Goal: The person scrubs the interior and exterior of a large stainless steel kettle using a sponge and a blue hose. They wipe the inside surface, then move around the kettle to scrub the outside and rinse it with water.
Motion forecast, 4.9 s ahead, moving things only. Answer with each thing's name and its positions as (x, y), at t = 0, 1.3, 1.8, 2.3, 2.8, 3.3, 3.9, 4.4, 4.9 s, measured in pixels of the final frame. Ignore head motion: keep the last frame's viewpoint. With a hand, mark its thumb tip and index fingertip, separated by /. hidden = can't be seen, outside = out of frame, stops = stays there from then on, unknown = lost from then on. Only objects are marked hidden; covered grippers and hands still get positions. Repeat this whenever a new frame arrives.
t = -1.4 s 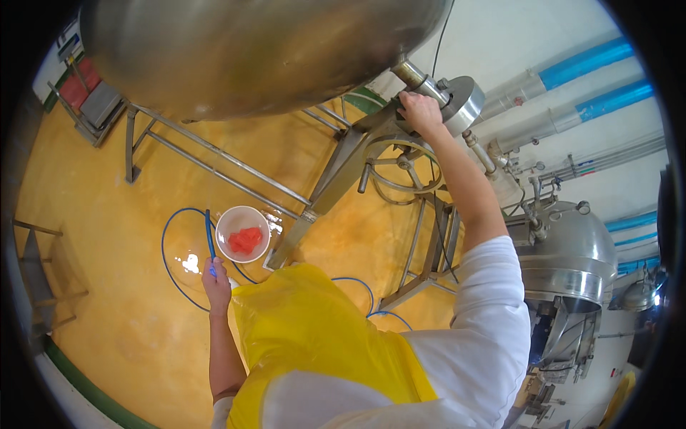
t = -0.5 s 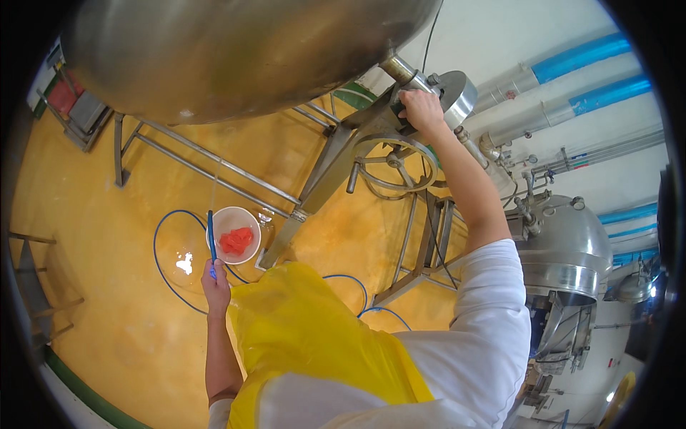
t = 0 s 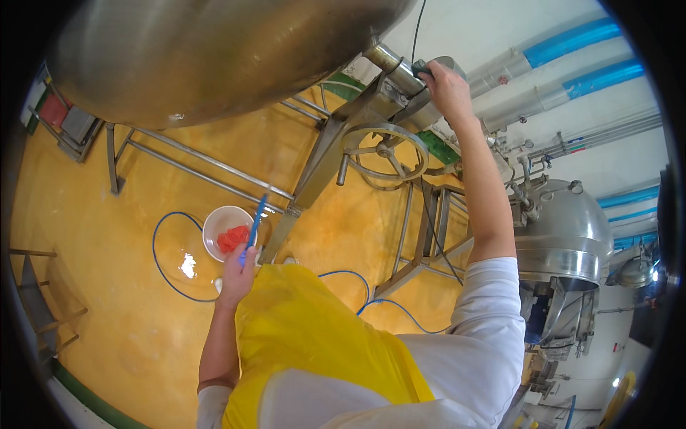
blue water hose: (253, 234) (317, 200) (300, 206) (299, 214) (320, 203) (343, 202) (241, 230) (239, 225) (236, 227)
dark green scouring sponge: (421, 69) (358, 85) (358, 94) (426, 145) (417, 149) (412, 152) (342, 142) (365, 157) (360, 150)
left hand: (253, 248)/(255, 253) (312, 216)/(305, 221) (297, 223)/(294, 228) (294, 231)/(290, 238) (311, 223)/(305, 231) (336, 217)/(326, 224) (237, 249)/(239, 260) (234, 245)/(236, 255) (231, 247)/(232, 257)
right hand: (420, 75)/(425, 69) (369, 90)/(367, 86) (367, 104)/(362, 99) (415, 162)/(421, 141) (407, 155)/(422, 145) (409, 169)/(417, 161) (343, 158)/(347, 146) (365, 155)/(364, 159) (352, 147)/(352, 153)

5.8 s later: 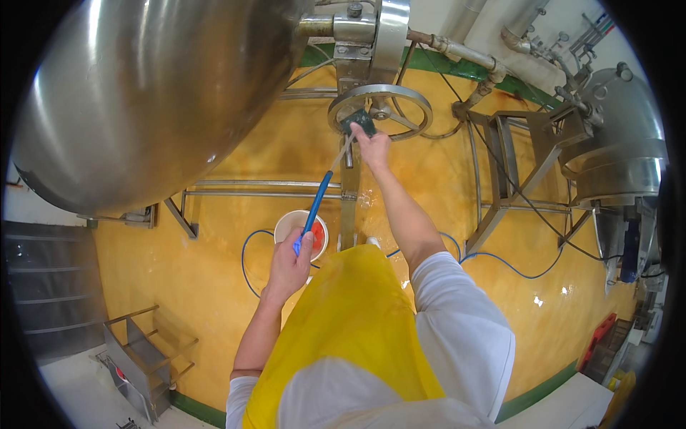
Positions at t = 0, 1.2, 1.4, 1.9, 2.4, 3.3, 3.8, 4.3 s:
blue water hose: (313, 212) (301, 232) (303, 231) (290, 227) (216, 218) (303, 244) (298, 319) (313, 297)
dark green scouring sponge: (358, 123) (438, 128) (396, 75) (423, 138) (300, 226) (328, 245) (312, 317) (329, 298)
large steel kettle labelled CB KETTLE #2: (159, 94) (159, 94) (159, 94) (159, 94) (159, 94) (159, 94) (159, 94) (173, 92)
left hand: (310, 233)/(312, 239) (299, 250)/(303, 258) (301, 248)/(305, 257) (292, 245)/(291, 233) (242, 251)/(226, 228) (323, 253)/(316, 248) (310, 316)/(310, 317) (328, 299)/(324, 302)
right hand: (355, 122)/(361, 127) (439, 123)/(440, 117) (402, 90)/(406, 76) (427, 129)/(419, 127) (297, 213)/(300, 210) (325, 238)/(322, 233) (405, 150)/(387, 160) (345, 134)/(342, 143)

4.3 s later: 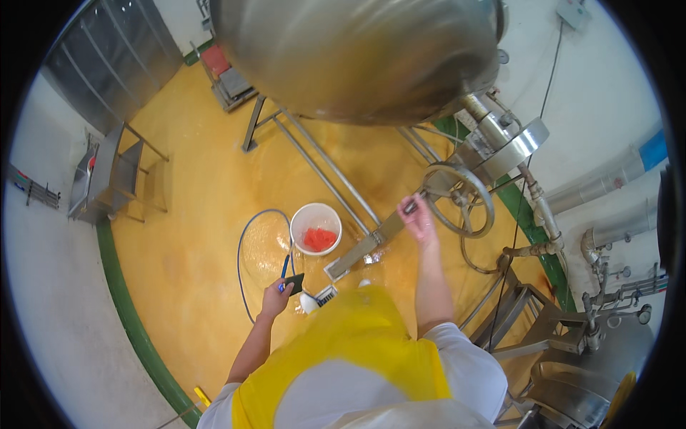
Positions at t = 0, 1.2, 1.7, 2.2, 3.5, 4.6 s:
blue water hose: (284, 271) (300, 251) (289, 252) (290, 249) (321, 249) (299, 257)
dark green scouring sponge: (294, 284) (309, 264) (298, 265) (299, 263) (327, 264) (310, 267)
large steel kettle labelled CB KETTLE #2: (356, 49) (354, 10) (349, 4) (342, 15) (350, 20) (342, 22)
left hand: (292, 283)/(287, 283) (307, 263)/(306, 264) (297, 265)/(295, 268) (298, 262)/(296, 264) (327, 265)/(321, 264) (311, 268)/(305, 269)
right hand: (422, 193)/(414, 196) (432, 173)/(426, 168) (468, 196)/(464, 189) (461, 222)/(455, 217) (408, 170)/(404, 168) (457, 229)/(454, 225)

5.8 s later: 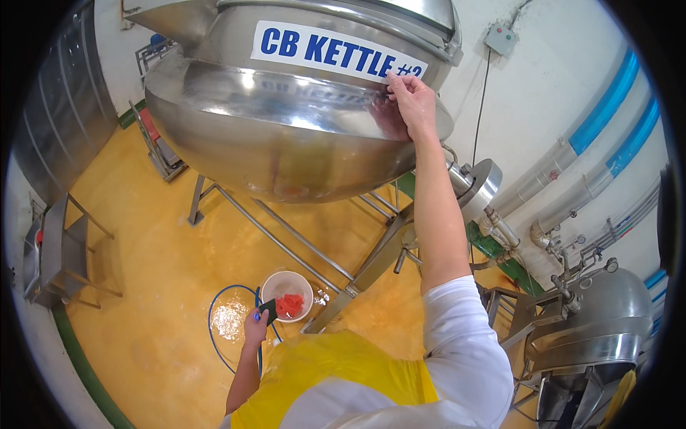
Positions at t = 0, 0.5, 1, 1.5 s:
blue water hose: (257, 302) (254, 310) (262, 315) (240, 311)
dark green scouring sponge: (268, 311) (266, 319) (273, 324) (255, 317)
left hand: (266, 309)/(265, 312) (265, 319)/(264, 322) (273, 322)/(272, 325) (252, 318)/(254, 321)
right hand: (390, 75)/(392, 84) (393, 73)/(394, 86) (399, 74)/(399, 86) (365, 184)/(386, 162)

